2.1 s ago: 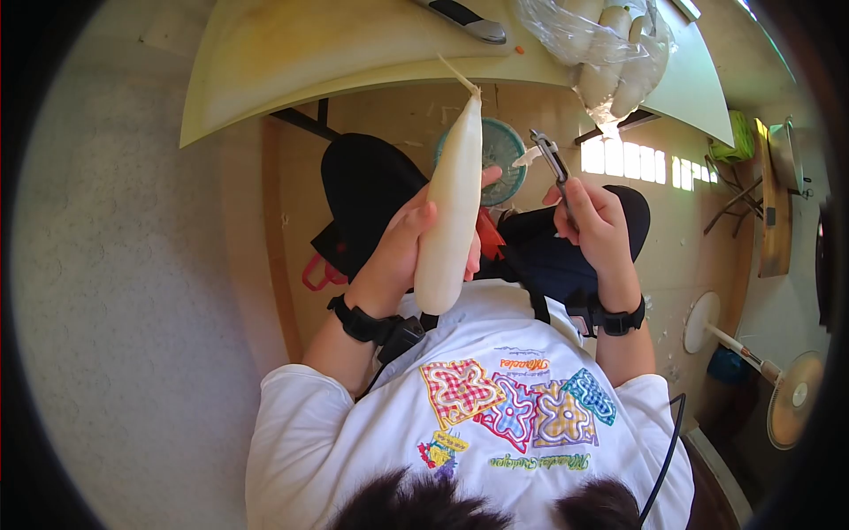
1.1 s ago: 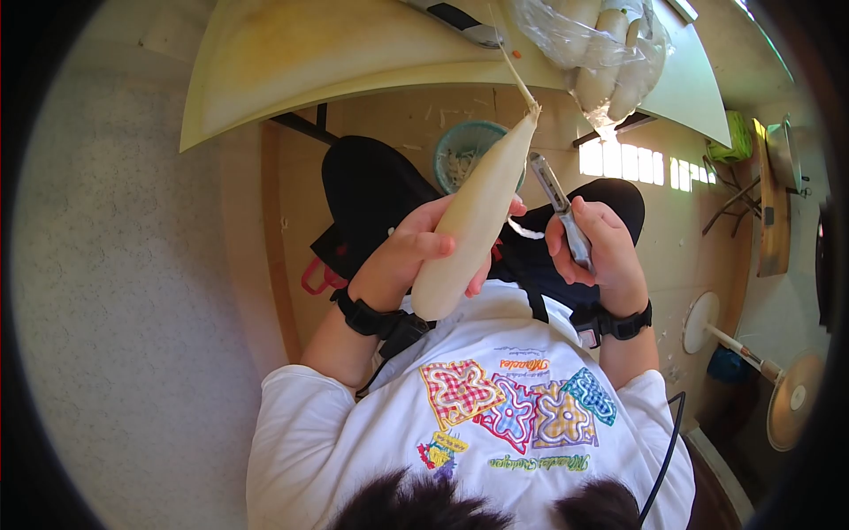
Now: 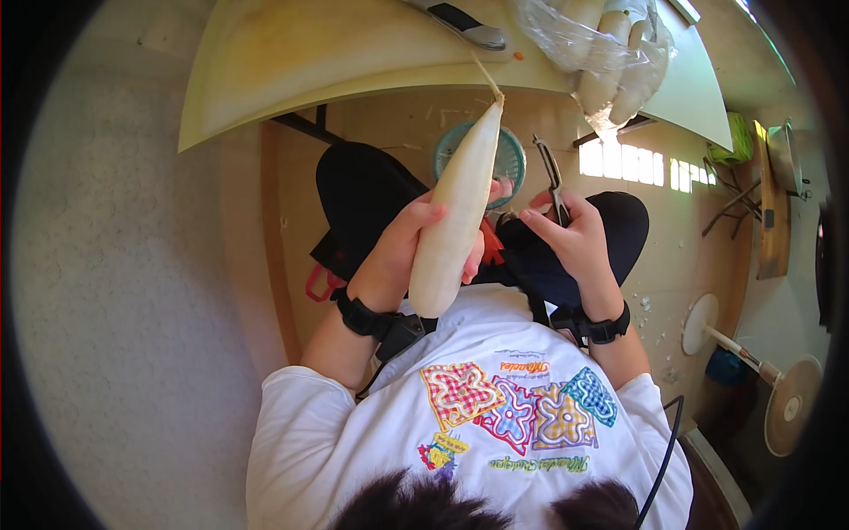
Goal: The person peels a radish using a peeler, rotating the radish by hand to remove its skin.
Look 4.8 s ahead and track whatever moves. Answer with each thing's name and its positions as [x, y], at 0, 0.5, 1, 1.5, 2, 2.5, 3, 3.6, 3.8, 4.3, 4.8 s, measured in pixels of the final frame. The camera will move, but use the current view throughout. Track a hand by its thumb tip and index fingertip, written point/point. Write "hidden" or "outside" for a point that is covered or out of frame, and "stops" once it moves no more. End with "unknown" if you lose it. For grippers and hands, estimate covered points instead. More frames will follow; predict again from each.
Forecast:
white daikon radish: [456, 211] [456, 217] [463, 221] [478, 220] [481, 226] [481, 238] [477, 242] [476, 238] [476, 238] [487, 249] [488, 255]
metal vegetable peeler: [556, 189] [556, 174] [551, 174] [513, 258] [508, 257] [525, 239] [518, 245] [517, 235] [518, 233] [537, 207] [562, 181]
left hand: [443, 201]/[496, 185] [443, 207]/[494, 188] [440, 186]/[492, 187] [457, 189]/[492, 187] [468, 198]/[497, 188] [468, 216]/[495, 208] [475, 256]/[491, 210] [482, 266]/[491, 207] [482, 263]/[490, 205] [495, 286]/[502, 222] [490, 297]/[503, 227]
right hand: [527, 212]/[533, 213] [530, 197]/[531, 198] [547, 188]/[545, 185] [514, 273]/[519, 251] [512, 268]/[511, 246] [524, 254]/[528, 232] [520, 257]/[523, 237] [519, 251]/[524, 230] [520, 247]/[525, 227] [537, 223]/[541, 206] [556, 199]/[562, 187]

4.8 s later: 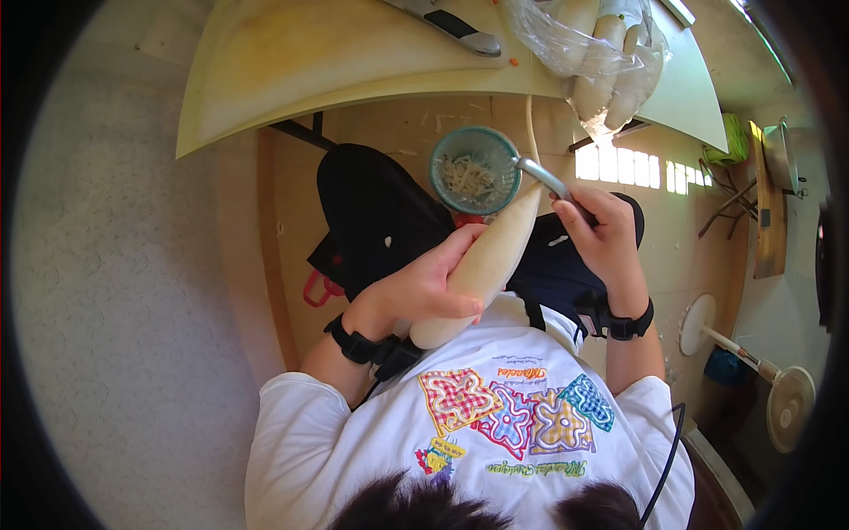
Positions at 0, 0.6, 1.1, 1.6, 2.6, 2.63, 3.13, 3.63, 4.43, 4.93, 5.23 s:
white daikon radish: [487, 265] [490, 244] [492, 236] [486, 233] [451, 213] [451, 214] [464, 220] [464, 225] [466, 233] stops
metal vegetable peeler: [560, 189] [641, 183] [558, 171] [596, 177] [573, 154] [569, 162] [498, 254] [497, 251] [510, 242] stops
left hand: [490, 307]/[501, 236] [489, 298]/[500, 215] [506, 302]/[499, 206] [495, 310]/[492, 203] [432, 195]/[461, 166] [432, 195]/[461, 164] [443, 194]/[467, 169] [446, 202]/[472, 177] [453, 252]/[476, 190] [489, 268]/[480, 203] [486, 267]/[478, 202]
right hand: [555, 208]/[560, 196] [602, 199]/[609, 196] [524, 209]/[531, 195] [554, 199]/[554, 204] [565, 171]/[566, 185] [571, 174]/[568, 189] [504, 267]/[510, 251] [500, 267]/[509, 249] [512, 255]/[522, 236] [510, 266]/[522, 245] [507, 264]/[521, 242]

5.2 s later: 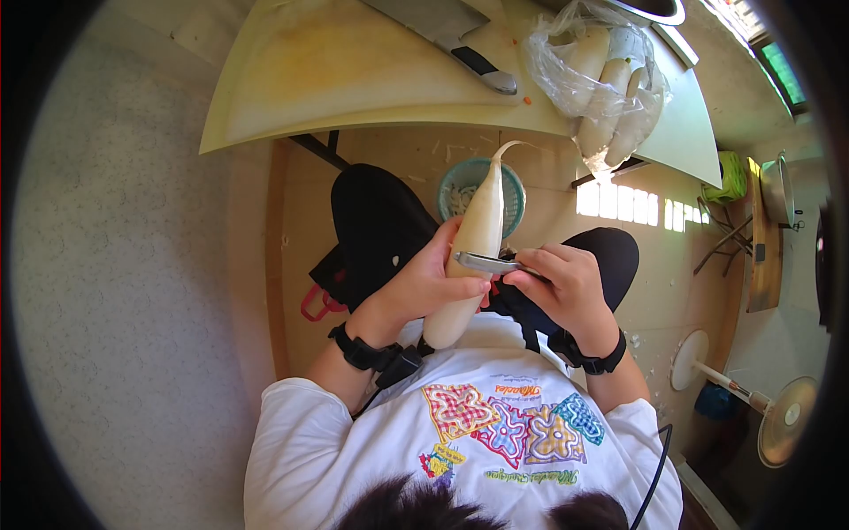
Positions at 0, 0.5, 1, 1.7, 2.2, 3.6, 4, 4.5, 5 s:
white daikon radish: [472, 254] [468, 257] [470, 263] [475, 272] [477, 273] [470, 238] [466, 229] [467, 234] [471, 241]
metal vegetable peeler: [508, 266] [505, 264] [513, 253] [538, 229] [544, 212] [610, 182] [597, 176] [517, 262] [497, 276]
left hand: [489, 283]/[484, 225] [487, 286]/[480, 225] [485, 295]/[485, 235] [482, 316]/[491, 248] [482, 324]/[492, 252] [464, 243]/[482, 214] [457, 222]/[472, 196] [445, 210]/[473, 198] [447, 215]/[479, 204]
right hand: [507, 282]/[521, 263] [508, 278]/[520, 263] [512, 269]/[525, 252] [536, 241]/[544, 234] [550, 217]/[551, 221] [585, 194]/[588, 205] [581, 186]/[580, 183] [523, 273]/[523, 263] [502, 289]/[506, 271]

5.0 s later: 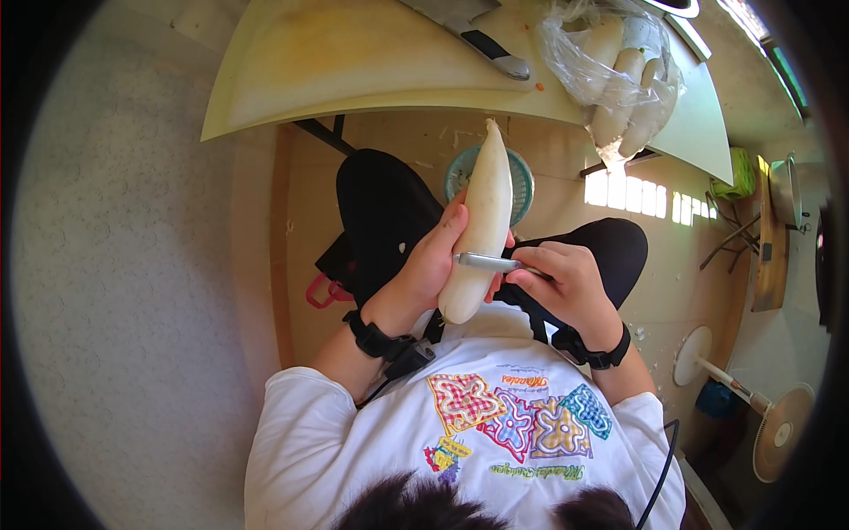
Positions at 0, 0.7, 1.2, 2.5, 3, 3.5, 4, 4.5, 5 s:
white daikon radish: [482, 228] [488, 236] [486, 239] [489, 257] [492, 265] [500, 268] [495, 262] [480, 252] [477, 253]
metal vegetable peeler: [507, 265] [522, 249] [520, 249] [532, 236] [551, 220] [575, 195] [547, 201] [582, 189] [593, 176]
left hand: [458, 201]/[490, 190] [468, 220]/[486, 194] [461, 246]/[489, 198] [501, 294]/[500, 232] [500, 308]/[503, 241] [499, 323]/[506, 251] [503, 307]/[501, 230] [496, 307]/[487, 223] [461, 232]/[487, 224]
right hand: [512, 278]/[517, 260] [522, 260]/[531, 246] [521, 260]/[532, 247] [531, 249]/[544, 238] [546, 235]/[558, 224] [570, 205]/[574, 210] [525, 231]/[542, 239] [561, 215]/[561, 217] [573, 197]/[576, 204]

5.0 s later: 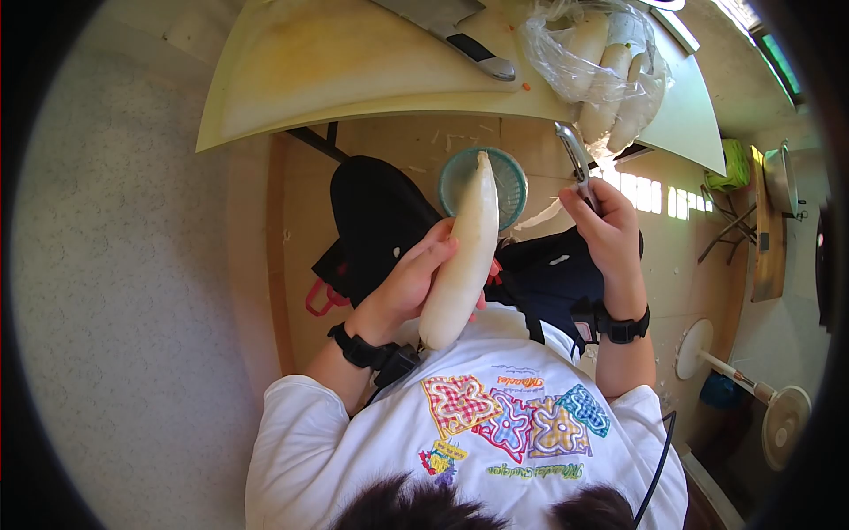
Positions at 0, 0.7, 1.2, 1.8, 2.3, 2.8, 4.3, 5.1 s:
white daikon radish: [468, 253] [461, 245] [461, 241] [464, 242] [466, 252] [463, 247] [479, 273] [478, 257]
metal vegetable peeler: [582, 172] [535, 228] [488, 278] [486, 277] [510, 249] [501, 258] [532, 213] [527, 205]
left hand: [452, 233]/[478, 225] [435, 214]/[480, 233] [429, 208]/[483, 227] [440, 217]/[468, 222] [444, 223]/[474, 227] [472, 252]/[475, 217] [489, 313]/[489, 255] [497, 304]/[485, 229]
right hand: [563, 194]/[566, 201] [533, 249]/[539, 242] [493, 286]/[502, 279] [494, 281]/[502, 276] [514, 255]/[519, 259] [510, 268]/[522, 263] [532, 221]/[540, 232] [509, 235]/[516, 238]

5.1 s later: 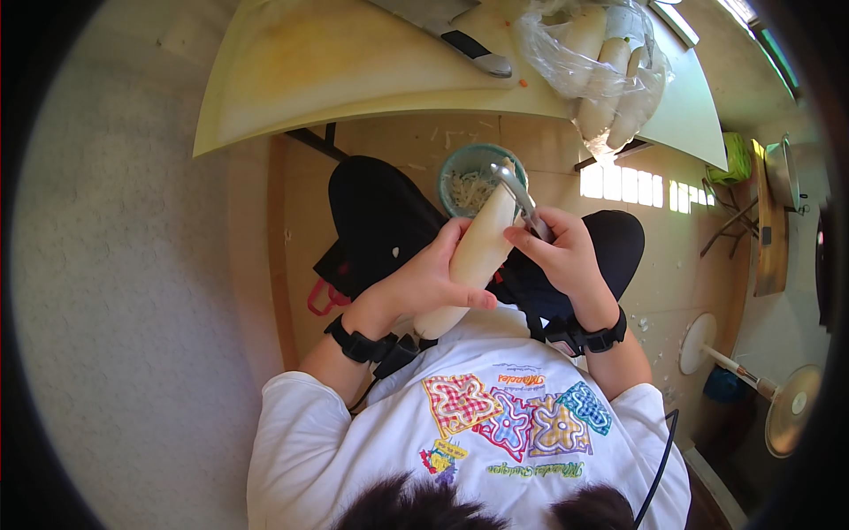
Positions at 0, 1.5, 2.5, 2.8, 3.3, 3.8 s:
white daikon radish: [476, 258] [461, 232] [467, 246] stops
metal vegetable peeler: [525, 205] [491, 264] [503, 249] [502, 248] [495, 259] [500, 256]
left hand: [495, 306]/[484, 230] [438, 206]/[463, 202] [449, 222]/[469, 219] [448, 221]/[468, 217] [484, 274]/[469, 223] [482, 276]/[469, 229]
right hand: [507, 236]/[514, 238] [498, 270]/[503, 273] [507, 254]/[514, 257] [507, 251]/[515, 256] [499, 267]/[516, 264] [505, 260]/[515, 262]

